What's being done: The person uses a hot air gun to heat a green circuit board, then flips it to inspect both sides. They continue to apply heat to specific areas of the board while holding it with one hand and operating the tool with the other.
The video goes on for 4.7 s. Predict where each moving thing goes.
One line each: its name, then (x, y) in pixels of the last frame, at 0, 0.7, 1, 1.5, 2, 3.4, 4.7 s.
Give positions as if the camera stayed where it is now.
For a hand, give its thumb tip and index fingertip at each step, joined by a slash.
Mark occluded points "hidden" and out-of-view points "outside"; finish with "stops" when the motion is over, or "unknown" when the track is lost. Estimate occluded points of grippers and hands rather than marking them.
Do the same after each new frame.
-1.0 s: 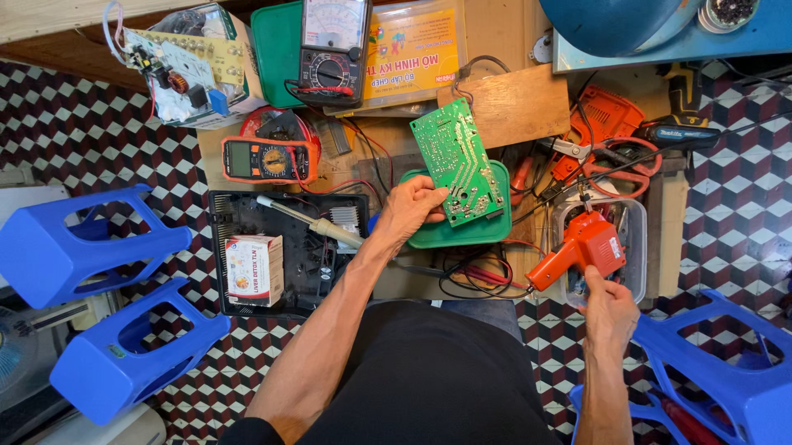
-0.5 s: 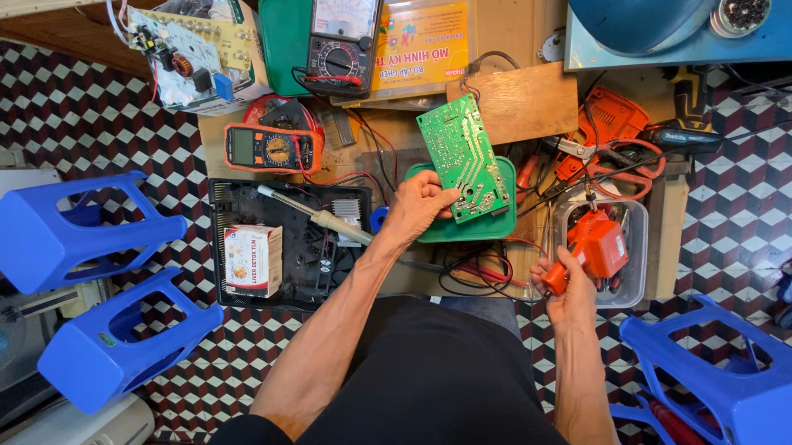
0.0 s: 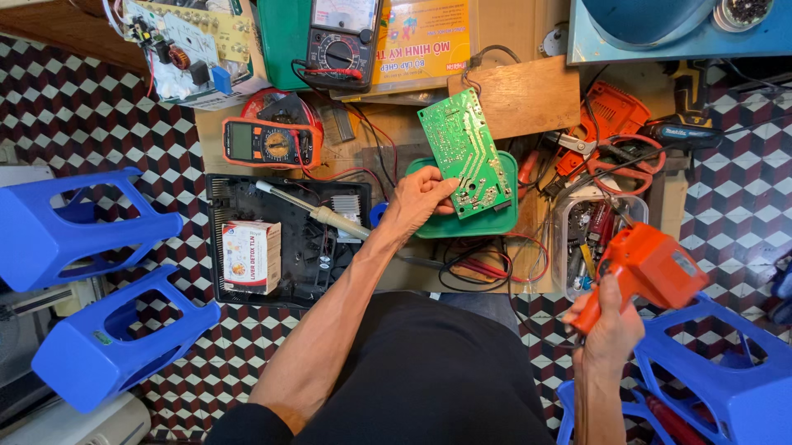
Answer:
orange soldering gun: (646, 268) (554, 265) (545, 262) (544, 262) (540, 253) (536, 248) (540, 246)
right hand: (609, 282)/(602, 284) (507, 270)/(508, 266) (500, 271)/(503, 265) (499, 270)/(501, 266) (496, 262)/(498, 257) (492, 259)/(494, 254) (498, 255)/(493, 251)

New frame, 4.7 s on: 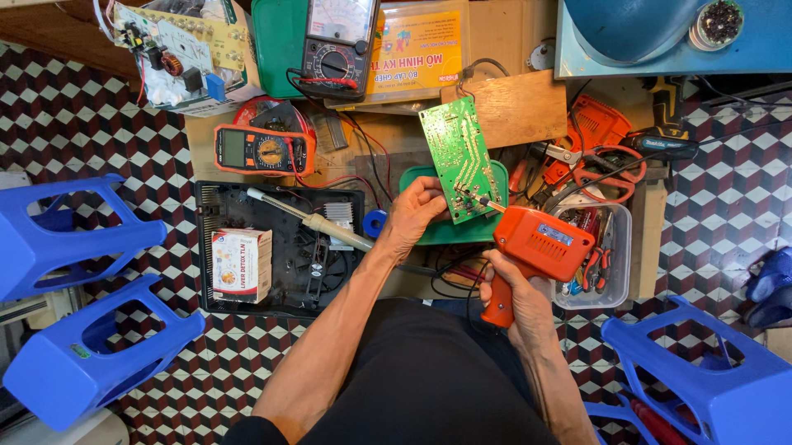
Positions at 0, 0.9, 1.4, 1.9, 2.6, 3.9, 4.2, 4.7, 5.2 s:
green circuit board: (460, 161) (457, 159) (457, 159) (456, 158) (462, 157) (491, 152) stops
orange soldering gun: (536, 247) (534, 244) (532, 244) (531, 242) (538, 242) (564, 248) stops
left hand: (445, 197)/(449, 187) (441, 189)/(444, 188) (440, 189)/(443, 186) (441, 189)/(442, 186) (439, 185)/(448, 183) (493, 201)/(484, 175) stops
right hand: (496, 257)/(490, 254) (494, 255)/(487, 251) (492, 254)/(484, 252) (491, 252)/(485, 251) (500, 252)/(493, 247) (539, 252)/(520, 254) (537, 257)/(514, 254) stops

